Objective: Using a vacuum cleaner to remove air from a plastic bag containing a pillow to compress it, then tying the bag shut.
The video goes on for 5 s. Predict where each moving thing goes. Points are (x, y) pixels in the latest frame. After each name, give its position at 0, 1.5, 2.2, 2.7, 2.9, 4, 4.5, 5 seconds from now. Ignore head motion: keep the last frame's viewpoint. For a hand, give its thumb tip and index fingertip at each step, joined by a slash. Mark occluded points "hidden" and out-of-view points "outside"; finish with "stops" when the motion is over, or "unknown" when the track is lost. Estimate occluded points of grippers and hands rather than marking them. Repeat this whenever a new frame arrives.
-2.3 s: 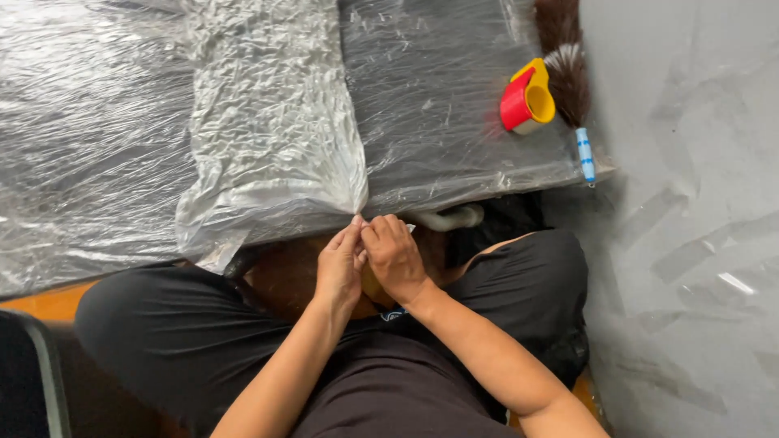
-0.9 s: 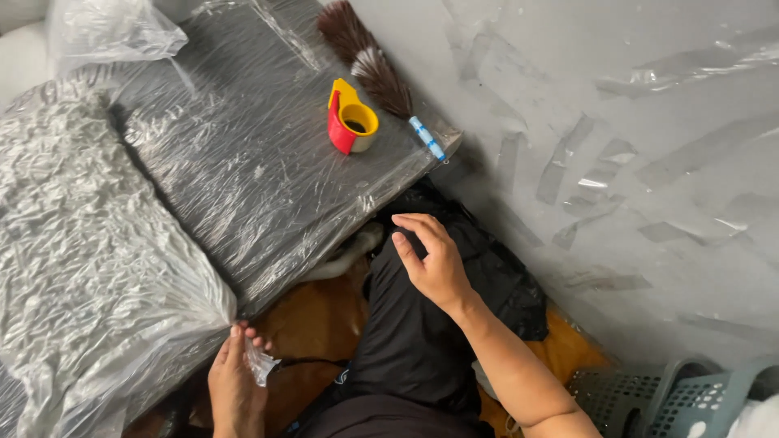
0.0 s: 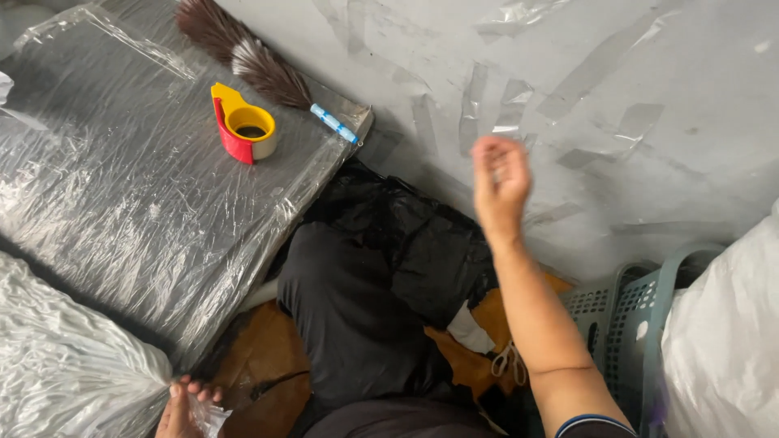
clear plastic bag with compressed white pillow: (67, 359) (41, 406) (50, 409) (59, 407) (67, 409) (48, 416) (41, 409) (3, 390)
strip of clear adhesive tape: (500, 164) (210, 372) (209, 380) (218, 364) (221, 358) (192, 402) (181, 420) (187, 411)
left hand: (172, 390)/(185, 379) (173, 397)/(188, 387) (173, 402)/(200, 389) (178, 397)/(191, 389) (180, 394)/(195, 388) (179, 411)/(191, 407) (190, 397)/(201, 395) (207, 388)/(209, 394)
right hand: (477, 153)/(484, 145) (215, 366)/(235, 355) (210, 372)/(226, 357) (224, 347)/(226, 346) (225, 341)/(225, 342) (177, 417)/(174, 416) (179, 412)/(182, 383) (176, 437)/outside

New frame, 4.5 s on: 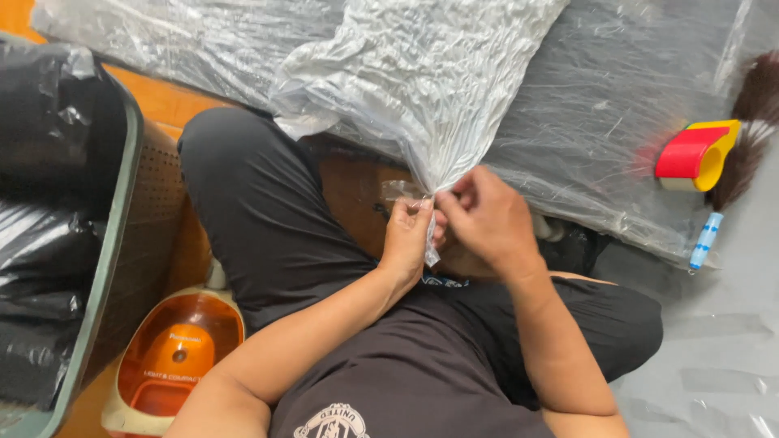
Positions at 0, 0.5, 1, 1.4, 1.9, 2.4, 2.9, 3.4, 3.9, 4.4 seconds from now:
clear plastic bag with compressed white pillow: (426, 79) (454, 50) (450, 67) (438, 82) (436, 88) (431, 88) (433, 93) (428, 92) (434, 89) (441, 92)
strip of clear adhesive tape: (404, 190) (424, 199) (447, 210) (455, 211) (461, 210) (462, 214) (455, 212) (433, 202) (419, 196) (445, 200)
left hand: (431, 196)/(427, 202) (440, 210)/(431, 210) (440, 208)/(439, 206) (441, 215)/(442, 206) (450, 205)/(451, 201) (455, 200)/(450, 203) (449, 197)/(448, 206) (440, 202)/(451, 216) (437, 206)/(436, 210) (451, 212)/(442, 213)
right hand: (435, 200)/(454, 192) (408, 199)/(415, 189) (453, 226)/(454, 214) (467, 216)/(473, 201) (480, 228)/(484, 210) (466, 226)/(478, 202) (458, 224)/(458, 217) (427, 204)/(418, 190) (421, 199)/(420, 198) (427, 209)/(457, 201)

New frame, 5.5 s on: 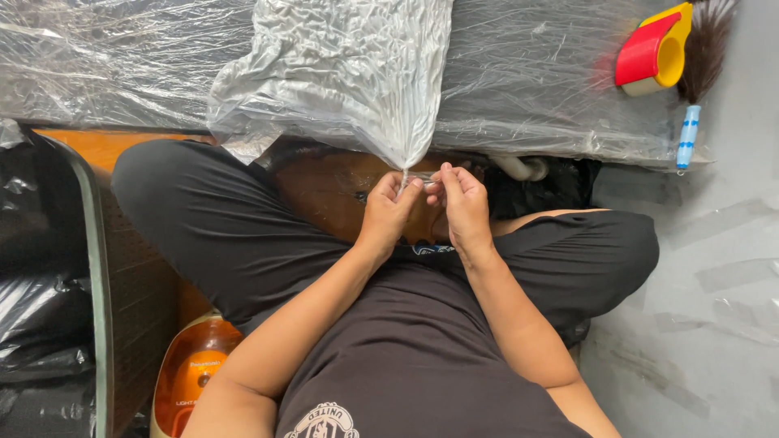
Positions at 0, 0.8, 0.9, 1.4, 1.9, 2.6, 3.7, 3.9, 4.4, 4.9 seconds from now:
clear plastic bag with compressed white pillow: (347, 71) (343, 71) (344, 69) (344, 74) (343, 75) (344, 77) (345, 73) (348, 64) (352, 53) (352, 47)
strip of clear adhesive tape: (421, 178) (427, 181) (424, 178) (424, 181) (421, 179) (420, 182) (423, 181) (412, 178) (405, 175) hidden
left hand: (418, 183)/(418, 185) (420, 178)/(419, 179) (419, 179)/(418, 180) (423, 181)/(419, 178) (429, 185)/(423, 191) (429, 184)/(422, 191) (413, 176)/(405, 183) (410, 177)/(405, 188) (406, 181)/(396, 196) (403, 175)/(394, 191)
right hand: (446, 164)/(433, 178) (432, 185)/(437, 167) (426, 188)/(431, 169) (440, 183)/(433, 187) (440, 183)/(439, 186) (437, 192)/(437, 195) (435, 182)/(430, 187) (421, 182)/(416, 182) (414, 184)/(407, 175) (405, 185)/(395, 172)

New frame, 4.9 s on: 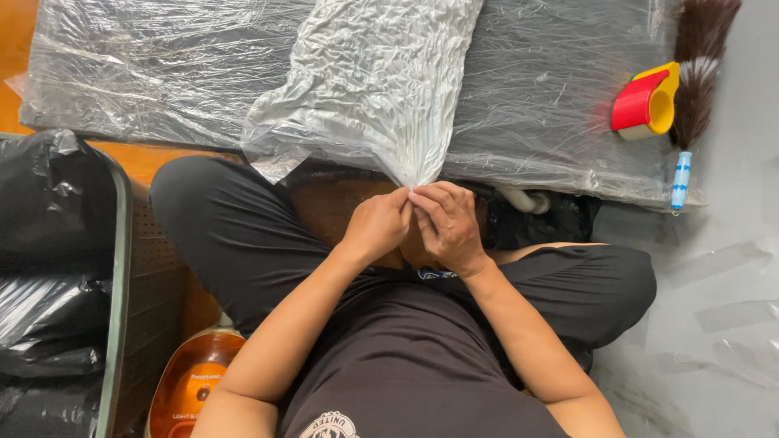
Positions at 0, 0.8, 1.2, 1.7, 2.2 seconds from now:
clear plastic bag with compressed white pillow: (375, 83) (380, 77) (394, 75) (394, 69) (402, 65)
left hand: (413, 197)/(403, 212) (405, 196)/(391, 197) (316, 166)/(259, 148) (330, 175)/(330, 129) (344, 135)/(356, 90)
right hand: (415, 206)/(406, 193) (413, 184)/(415, 179) (464, 156)/(474, 149) (472, 147)/(483, 142) (481, 152)/(487, 144)

